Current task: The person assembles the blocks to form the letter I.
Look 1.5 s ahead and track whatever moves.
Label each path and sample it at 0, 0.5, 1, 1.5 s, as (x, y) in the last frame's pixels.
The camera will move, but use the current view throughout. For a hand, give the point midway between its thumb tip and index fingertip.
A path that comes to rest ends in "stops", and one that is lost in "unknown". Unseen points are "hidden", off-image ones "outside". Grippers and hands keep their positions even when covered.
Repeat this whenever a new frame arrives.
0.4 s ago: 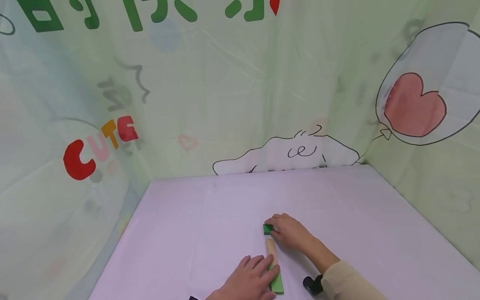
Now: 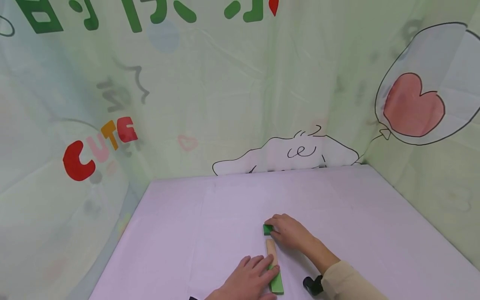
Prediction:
left hand: (290, 280) (290, 267) (285, 252) (271, 235)

